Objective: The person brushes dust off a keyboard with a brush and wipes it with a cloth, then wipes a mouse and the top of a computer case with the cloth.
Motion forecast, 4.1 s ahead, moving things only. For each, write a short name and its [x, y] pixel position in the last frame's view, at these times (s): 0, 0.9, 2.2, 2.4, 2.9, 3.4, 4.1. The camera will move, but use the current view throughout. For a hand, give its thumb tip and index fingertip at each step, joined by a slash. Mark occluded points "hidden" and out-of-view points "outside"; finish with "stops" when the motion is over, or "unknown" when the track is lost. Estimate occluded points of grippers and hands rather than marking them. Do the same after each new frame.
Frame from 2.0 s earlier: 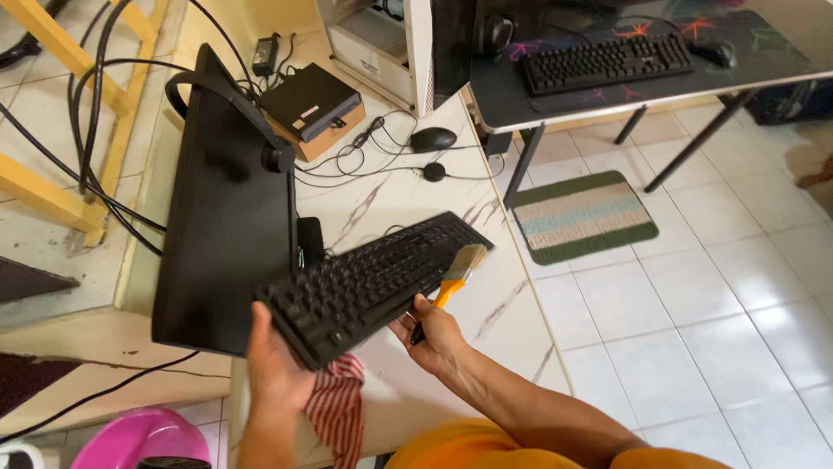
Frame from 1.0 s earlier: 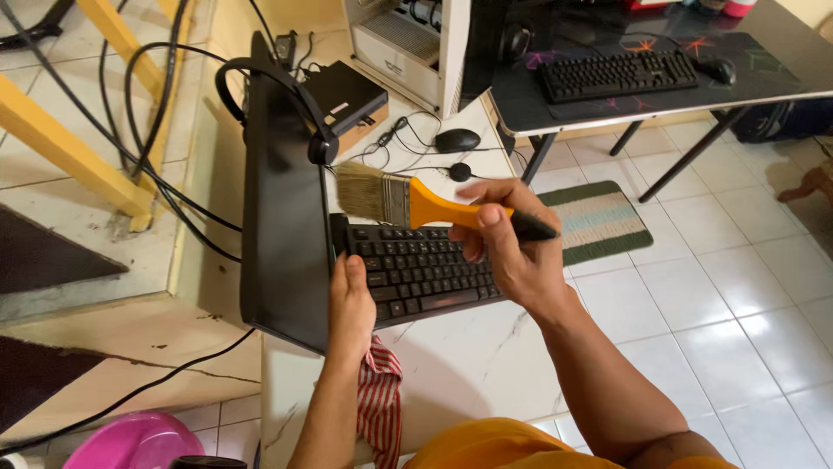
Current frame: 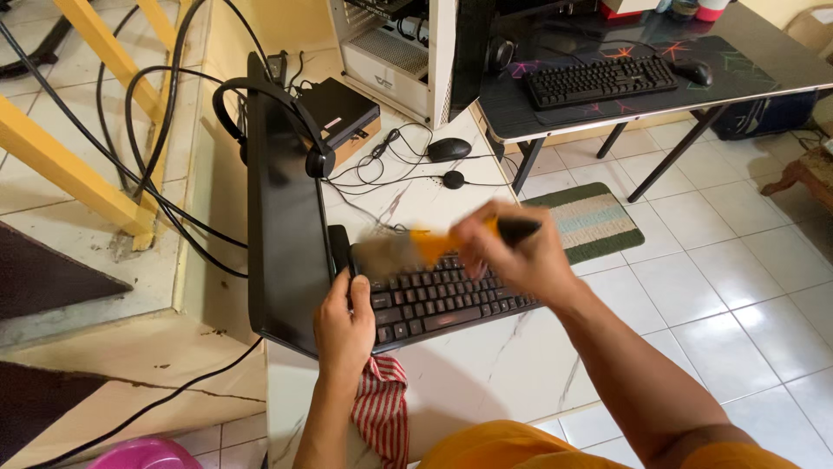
orange-handled paintbrush: [440, 244] [457, 328] [518, 311] [468, 249] [438, 216] [427, 241] [478, 220]
left hand: [360, 276]/[352, 265] [353, 273]/[355, 258] [350, 263]/[349, 263] [349, 262]/[350, 264] [349, 262]/[349, 263] stops
right hand: [467, 229]/[459, 233] [488, 326]/[484, 329] [545, 305]/[536, 309] [475, 246]/[475, 253] [446, 187]/[444, 206] [427, 202]/[430, 219] [478, 220]/[472, 214]

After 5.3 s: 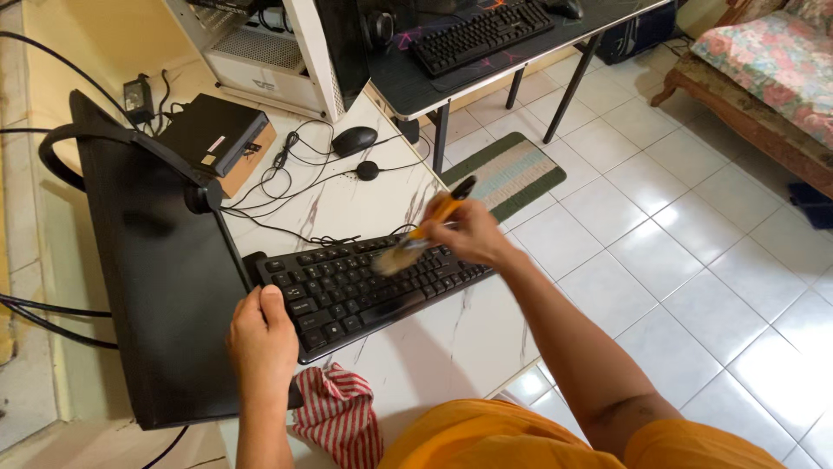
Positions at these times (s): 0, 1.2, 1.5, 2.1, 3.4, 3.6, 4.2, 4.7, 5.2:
black wired keyboard: [381, 284] [372, 282] [379, 281] [371, 282] [346, 339] [347, 343] [356, 333] [353, 325] [384, 301]
orange-handled paintbrush: [428, 227] [453, 263] [429, 300] [452, 259] [419, 212] [424, 244] [470, 230] [505, 242] [498, 273]
left hand: [268, 288]/[272, 289] [269, 282]/[274, 279] [272, 283]/[278, 286] [267, 289]/[271, 289] [238, 329]/[248, 331] [239, 332]/[249, 335] [252, 316]/[259, 326] [239, 314]/[247, 329] [257, 266]/[251, 286]
right hand: [424, 227]/[420, 221] [453, 265]/[447, 260] [425, 307]/[428, 304] [454, 258]/[450, 255] [423, 208]/[422, 199] [424, 233]/[423, 230] [468, 221]/[471, 211] [488, 227]/[483, 227] [475, 252]/[487, 270]

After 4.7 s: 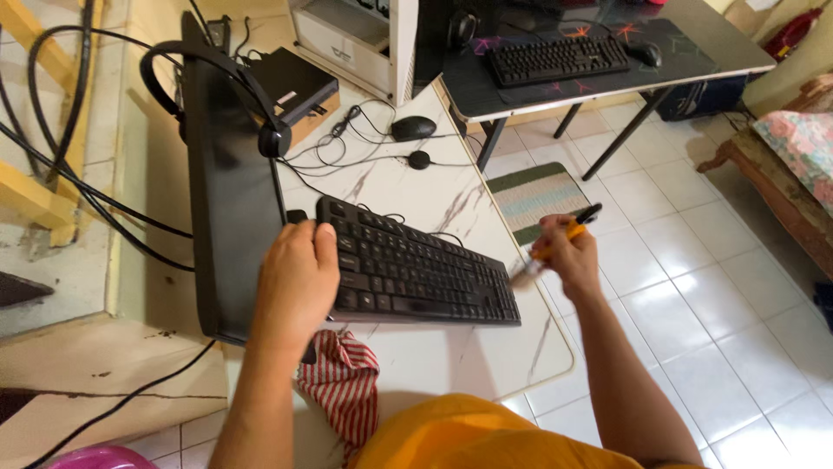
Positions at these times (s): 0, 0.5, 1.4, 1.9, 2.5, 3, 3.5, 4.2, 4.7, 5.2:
black wired keyboard: [419, 268] [423, 270] [407, 300] [405, 294] [412, 295] [417, 292] stops
orange-handled paintbrush: [556, 244] [526, 279] [518, 284] [511, 242] [498, 219] [508, 205] [523, 233] [483, 250] [510, 215] [503, 224]
left hand: [325, 225]/[321, 244] [344, 191]/[323, 212] [421, 250]/[406, 244] [420, 244]/[419, 244] stops
right hand: [544, 226]/[538, 225] [510, 254]/[515, 275] [499, 261]/[509, 276] [526, 220]/[504, 234] [510, 200]/[502, 208] [512, 189]/[506, 205] [514, 221]/[513, 230] [492, 238]/[492, 240] [508, 197]/[508, 210] [503, 209]/[509, 224]

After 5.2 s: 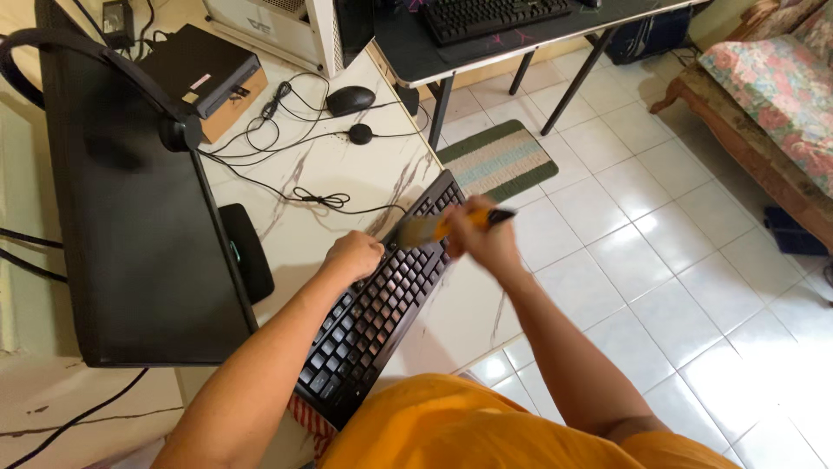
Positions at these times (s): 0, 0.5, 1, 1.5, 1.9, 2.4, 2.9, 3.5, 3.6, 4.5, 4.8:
orange-handled paintbrush: [453, 224] [464, 260] [495, 254] [483, 238] [469, 222] [479, 182] [498, 196] [479, 219] [504, 201] [525, 235] [473, 293]
left hand: [379, 246]/[377, 250] [382, 244]/[380, 245] [380, 245]/[376, 247] [378, 252]/[374, 251] [378, 261]/[373, 269] [376, 264]/[371, 275] [370, 262]/[368, 268] [373, 260]/[367, 260] [370, 259]/[367, 259] [370, 258]/[365, 257] [369, 252]/[366, 253]
right hand: [450, 209]/[459, 223] [463, 251]/[465, 259] [486, 243]/[491, 252] [485, 229]/[488, 237] [476, 207]/[477, 218] [475, 169]/[479, 180] [499, 181]/[504, 191] [483, 202]/[485, 210] [502, 188]/[505, 199] [524, 222]/[527, 232] [474, 280]/[476, 290]

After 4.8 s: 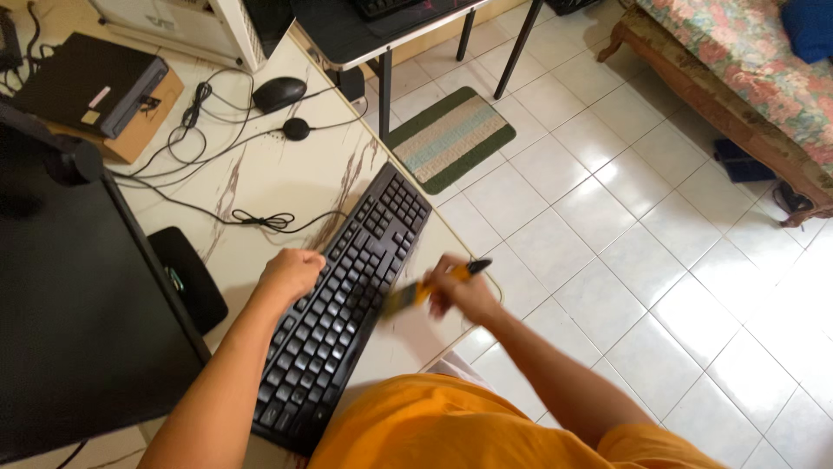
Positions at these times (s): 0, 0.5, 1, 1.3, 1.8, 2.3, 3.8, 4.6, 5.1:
orange-handled paintbrush: [433, 287] [451, 246] [425, 241] [413, 243] [441, 228] [414, 185] [460, 190] [442, 224] [398, 203]
right hand: [432, 273]/[436, 283] [454, 231]/[453, 241] [421, 242]/[423, 242] [413, 249]/[413, 244] [431, 229]/[442, 232] [412, 174]/[420, 186] [456, 179]/[462, 191] [431, 232]/[440, 232] [396, 214]/[396, 203]

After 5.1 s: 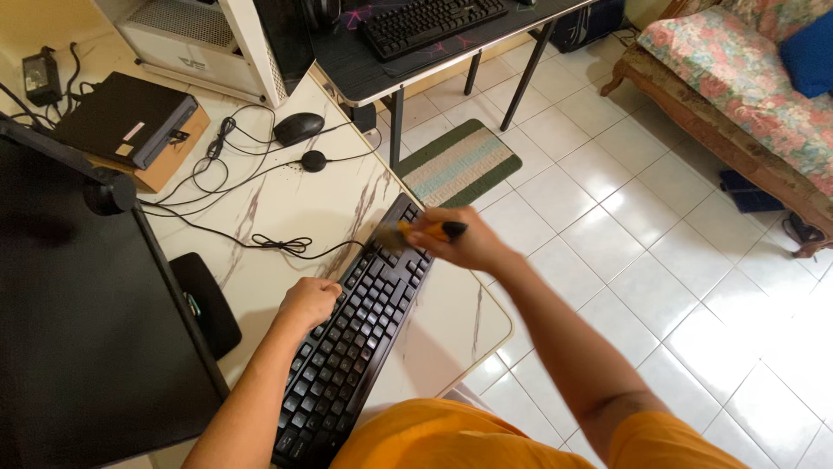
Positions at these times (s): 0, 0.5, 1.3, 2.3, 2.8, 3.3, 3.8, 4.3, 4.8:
black wired keyboard: [357, 328] [355, 329] [353, 312] [299, 232] [301, 262] [322, 322] [334, 320] [339, 317] [337, 328]
orange-handled paintbrush: [419, 233] [408, 243] [443, 279] [437, 293] [415, 293] stops
red and white striped cloth: outside outside outside outside outside [400, 241] [355, 232] [301, 214] [320, 190]
left hand: [339, 287]/[337, 287] [340, 287]/[338, 287] [332, 271]/[332, 271] [242, 197]/[252, 209] [259, 228]/[263, 244] [290, 283]/[297, 284] [305, 290]/[312, 293] stops
right hand: [415, 242]/[415, 231] [405, 252]/[408, 245] [448, 277]/[444, 278] [448, 310]/[426, 300] outside/[293, 450] [413, 244]/[423, 221] [368, 260]/[362, 247] [335, 250]/[316, 250] [351, 206]/[337, 206]

